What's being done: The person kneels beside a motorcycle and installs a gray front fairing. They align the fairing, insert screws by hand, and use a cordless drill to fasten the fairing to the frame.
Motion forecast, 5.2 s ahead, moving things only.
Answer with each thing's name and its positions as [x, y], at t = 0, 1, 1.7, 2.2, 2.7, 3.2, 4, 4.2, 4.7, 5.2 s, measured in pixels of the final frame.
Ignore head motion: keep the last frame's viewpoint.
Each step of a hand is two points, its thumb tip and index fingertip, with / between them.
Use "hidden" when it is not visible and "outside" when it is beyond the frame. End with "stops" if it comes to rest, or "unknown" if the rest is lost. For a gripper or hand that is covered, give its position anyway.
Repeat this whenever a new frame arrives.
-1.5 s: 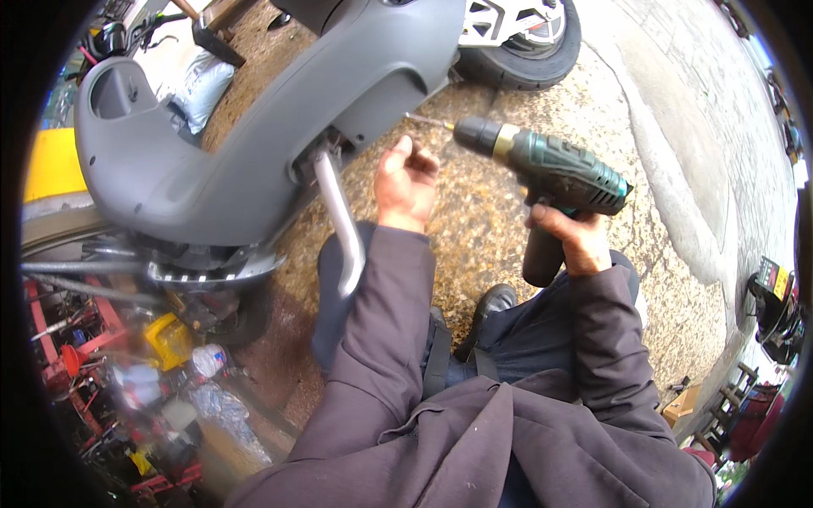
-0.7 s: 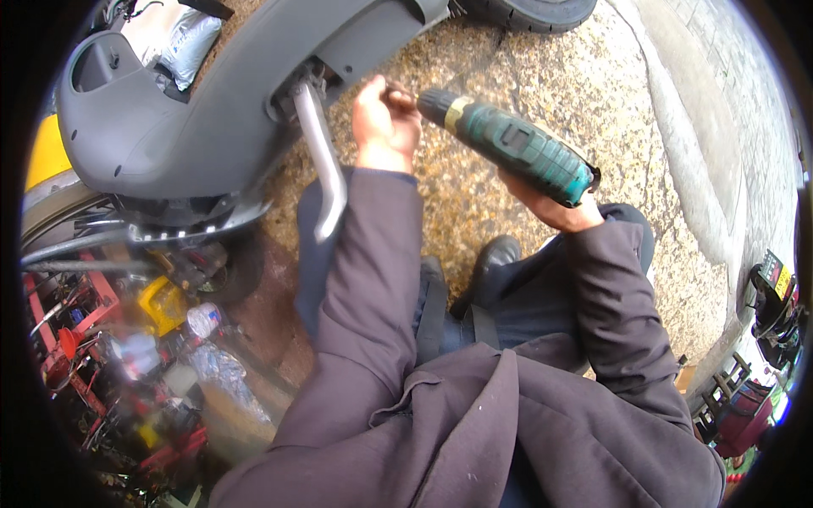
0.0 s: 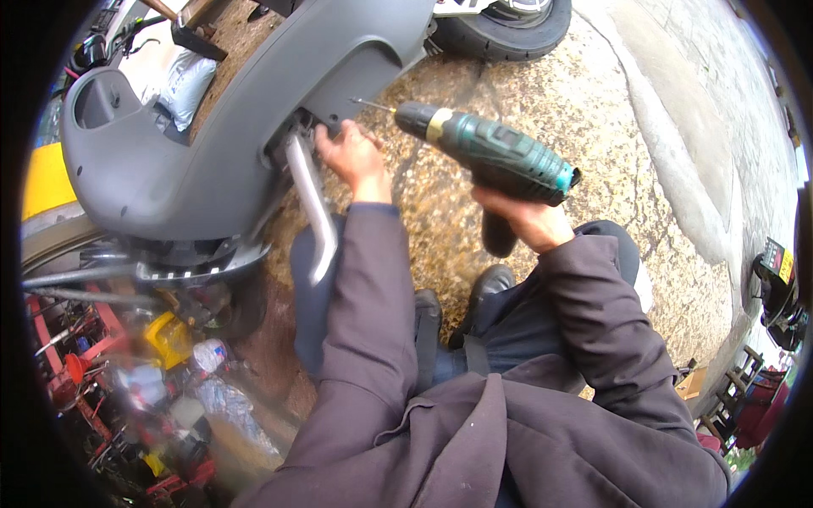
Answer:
teal cordless drill: [502, 152] [434, 147] [375, 139] [369, 140] [395, 131] [469, 119] hidden hidden hidden [516, 222]
small metal screw: [354, 99] [326, 118] hidden hidden hidden hidden hidden hidden hidden hidden
left hand: [345, 123]/[321, 124] [345, 114]/[337, 107] [331, 114]/[352, 104] [341, 109]/[344, 100] [346, 105]/[340, 102] [346, 107]/[339, 102] [350, 110]/[340, 106] [367, 125]/[338, 118] [380, 214]/[381, 212] [397, 199]/[396, 194]
right hand: [475, 199]/[475, 171] [423, 183]/[425, 156] [387, 168]/[387, 138] [382, 162]/[378, 124] [414, 137]/[385, 99] [475, 165]/[464, 121] [554, 209]/[558, 209] [554, 213]/[559, 213] [529, 243]/[539, 243] [506, 251]/[524, 247]

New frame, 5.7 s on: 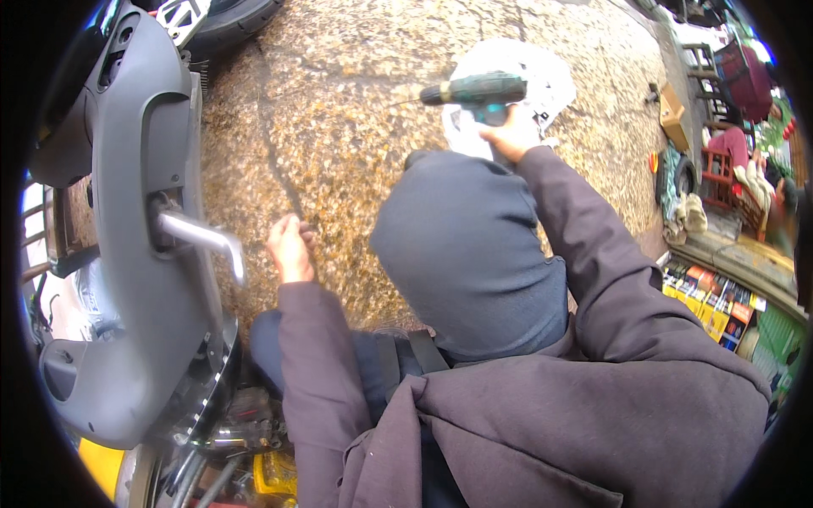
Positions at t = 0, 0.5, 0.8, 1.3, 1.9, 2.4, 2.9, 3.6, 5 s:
teal cordless drill: [484, 93] [606, 225] [573, 215] [566, 227] [579, 163] [355, 280] [275, 339] [257, 330] [283, 339]
small metal screw: hidden hidden hidden hidden hidden [208, 343] [202, 352] [194, 354] [191, 384]
left hand: [293, 219]/[294, 214] [376, 190]/[376, 187] [410, 194]/[406, 192] [467, 173]/[463, 172] [371, 161]/[365, 161] [197, 347]/[199, 348] [191, 357]/[192, 360] [186, 359]/[187, 363] [162, 410]/[162, 381]
right hand: [480, 132]/[499, 112] [585, 246]/[601, 241] [567, 243]/[588, 231] [562, 245]/[566, 230] [576, 186]/[562, 172] [388, 318]/[371, 307] [309, 363]/[288, 348] [292, 356]/[270, 341] [303, 372]/[282, 352]

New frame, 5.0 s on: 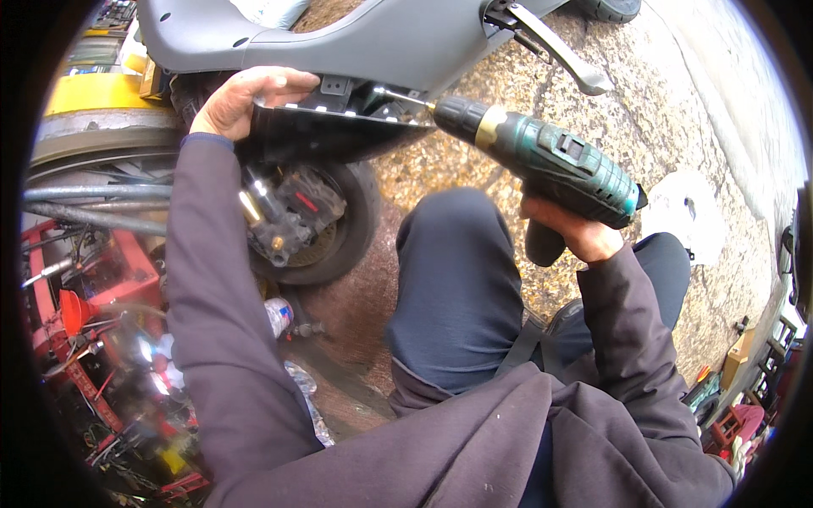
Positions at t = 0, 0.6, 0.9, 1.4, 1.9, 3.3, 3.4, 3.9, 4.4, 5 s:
teal cordless drill: [556, 165] [554, 186] [546, 184] [522, 159] [483, 115] [555, 76] [579, 97] [730, 234] [632, 279] [570, 277]
glossy black fairing panel: [328, 135] [330, 138] [334, 141] [338, 140] [348, 140] [336, 139] [336, 133] [339, 125] stops
small metal screw: [379, 90] [388, 100] [378, 98] [360, 92] [335, 88] hidden hidden hidden hidden hidden
left hand: [273, 80]/[303, 74] [283, 91]/[312, 75] [292, 96]/[320, 77] [297, 87]/[321, 77] [301, 85]/[323, 75] [272, 79]/[296, 80] [264, 76]/[286, 76] [320, 80]/[320, 61] [357, 109]/[356, 98] [533, 123]/[518, 113]
right hand: [523, 209]/[521, 175] [521, 233]/[521, 192] [512, 229]/[510, 193] [491, 203]/[488, 170] [459, 161]/[449, 114] [554, 146]/[545, 97] [575, 162]/[570, 113] [717, 266]/[723, 242] [630, 304]/[631, 295] [585, 330]/[586, 322]

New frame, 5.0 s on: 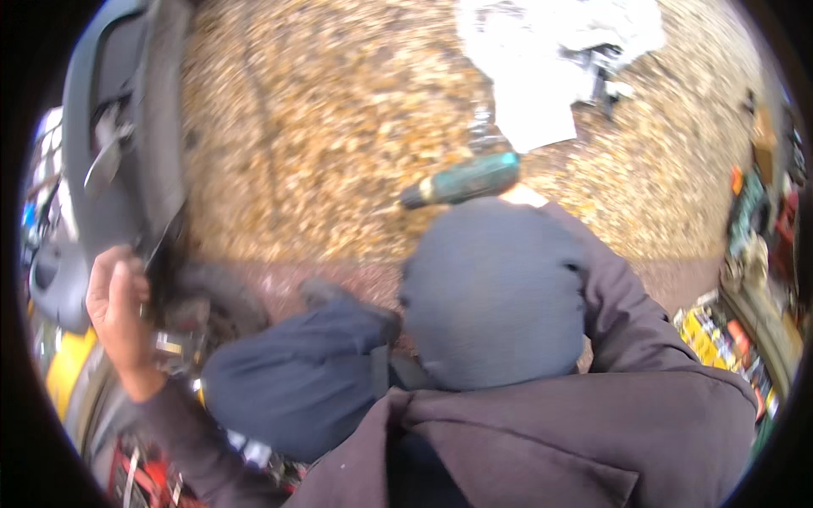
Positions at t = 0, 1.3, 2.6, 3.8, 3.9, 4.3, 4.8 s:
teal cordless drill: [470, 179] [543, 182] [160, 201] [172, 212] [169, 215] [156, 227] [124, 269]
small metal screw: hidden hidden [149, 217] [137, 253] [137, 255] [134, 260] hidden
left hand: [122, 254]/[127, 241] [421, 88]/[413, 79] [146, 218]/[147, 227] [151, 242]/[144, 225] [152, 240]/[144, 224] [153, 239]/[141, 220] [151, 245]/[137, 221]
right hand: [529, 231]/[528, 216] [546, 216]/[540, 202] [202, 247]/[189, 216] [200, 242]/[180, 225] [193, 243]/[177, 225] [178, 252]/[161, 232] [139, 283]/[129, 266]

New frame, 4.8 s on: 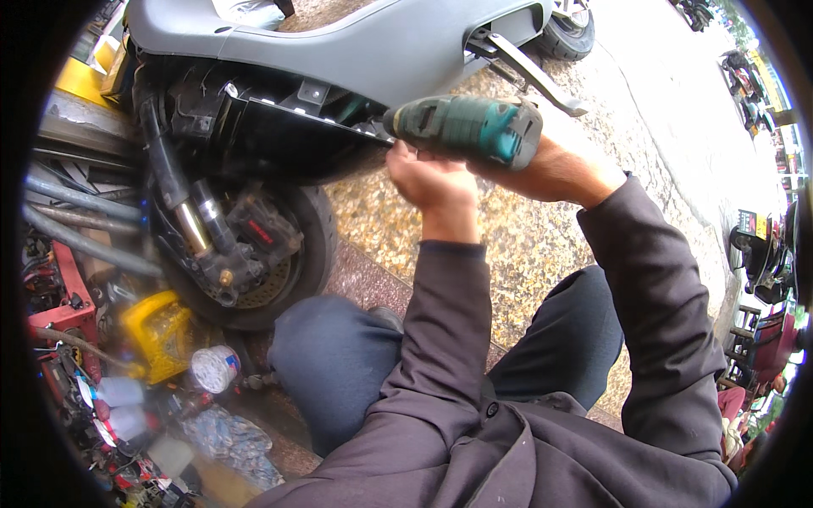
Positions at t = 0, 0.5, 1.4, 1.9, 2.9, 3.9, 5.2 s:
teal cordless drill: [464, 128] [483, 133] [558, 238] [534, 263] hidden hidden hidden
glossy black fairing panel: [302, 140] [302, 140] [302, 140] [302, 140] [291, 131] [291, 125] [296, 123]
left hand: [392, 136]/[416, 107] [399, 143]/[418, 121] [403, 161]/[413, 169] [487, 109]/[490, 111] [223, 128]/[229, 133] [211, 114]/[232, 124] [251, 100]/[258, 114]
right hand: [465, 159]/[469, 136] [505, 154]/[480, 114] [561, 256]/[557, 254] [553, 262]/[555, 259] [385, 129]/[390, 131] [372, 126]/[391, 121] [382, 124]/[401, 121]

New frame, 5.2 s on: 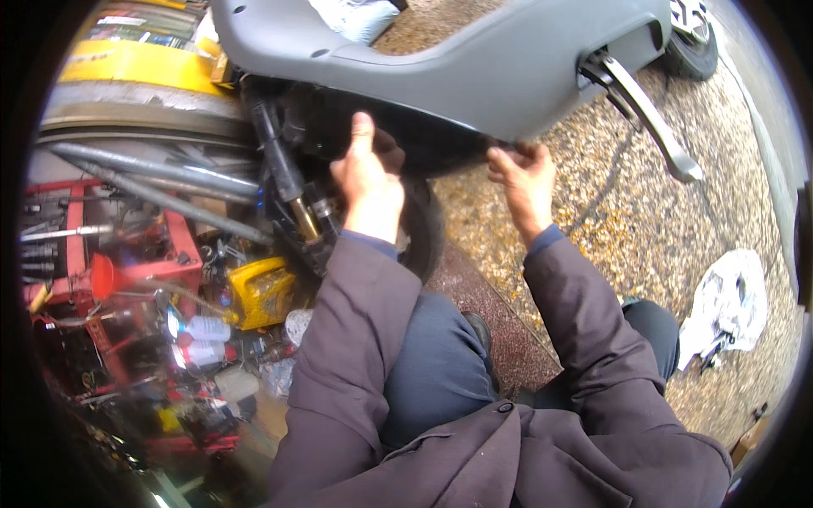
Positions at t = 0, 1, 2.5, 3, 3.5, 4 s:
glossy black fairing panel: [406, 137] [413, 136] [380, 139] [400, 141] [389, 137] [385, 137]
left hand: [358, 116]/[366, 129] [371, 113]/[373, 128] [351, 113]/[343, 111] [366, 98]/[353, 106] [364, 102]/[352, 114] [355, 97]/[347, 112]
right hand: [492, 147]/[514, 142] [493, 134]/[439, 54] [620, 280]/[621, 270] [659, 366]/[652, 367] [643, 368]/[640, 371] [642, 368]/[640, 368]

